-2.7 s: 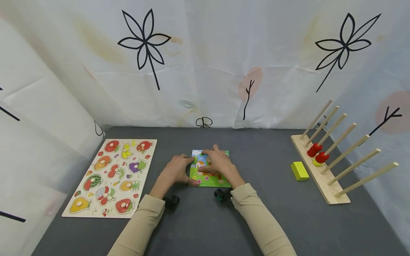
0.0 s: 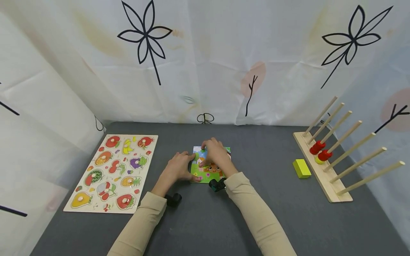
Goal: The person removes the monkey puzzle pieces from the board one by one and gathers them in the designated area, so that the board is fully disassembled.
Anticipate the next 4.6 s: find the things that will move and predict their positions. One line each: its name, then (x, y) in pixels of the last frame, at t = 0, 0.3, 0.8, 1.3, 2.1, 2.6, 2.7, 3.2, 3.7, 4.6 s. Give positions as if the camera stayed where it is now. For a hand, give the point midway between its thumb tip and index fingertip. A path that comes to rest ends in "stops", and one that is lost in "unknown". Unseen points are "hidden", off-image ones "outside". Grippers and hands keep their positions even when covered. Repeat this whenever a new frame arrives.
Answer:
right hand: (199, 158) (200, 162) (198, 159) (197, 159) (197, 158) (196, 157) (196, 157) (196, 158) (197, 154) (202, 150)

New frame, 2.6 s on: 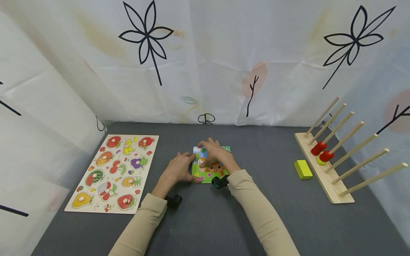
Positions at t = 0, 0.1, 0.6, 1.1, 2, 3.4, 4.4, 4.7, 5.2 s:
corner puzzle piece with sky and green leaves: (201, 153) (202, 153) (201, 153) (203, 152) (206, 150) (212, 150) (236, 146) stops
right hand: (197, 158) (197, 158) (197, 158) (198, 155) (203, 150) (209, 151) (235, 146) stops

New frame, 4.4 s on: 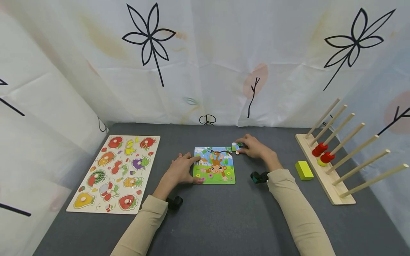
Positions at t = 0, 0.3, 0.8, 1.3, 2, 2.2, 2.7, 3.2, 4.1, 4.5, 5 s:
right hand: (236, 147) (236, 148) (235, 147) (231, 143) (213, 147) (208, 150) (203, 159) (202, 163) (203, 163) (206, 161) (205, 159)

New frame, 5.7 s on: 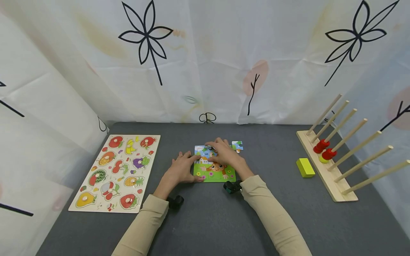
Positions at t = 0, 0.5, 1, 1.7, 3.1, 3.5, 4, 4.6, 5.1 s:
blue puzzle piece with branch and monkey legs: (212, 151) (212, 152) (212, 152) (213, 153) (213, 152) (214, 152) (217, 150) (234, 150) (251, 147)
right hand: (205, 153) (205, 153) (206, 153) (207, 153) (209, 152) (209, 152) (215, 151) (232, 148) (250, 147)

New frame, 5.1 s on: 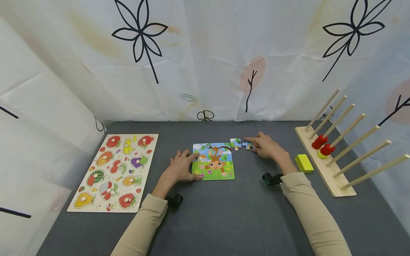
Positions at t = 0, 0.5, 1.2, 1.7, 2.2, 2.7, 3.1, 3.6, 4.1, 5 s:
right hand: (248, 144) (249, 142) (247, 141) (237, 143) (216, 146) (206, 149) (200, 153) (199, 158) (199, 161) (200, 163)

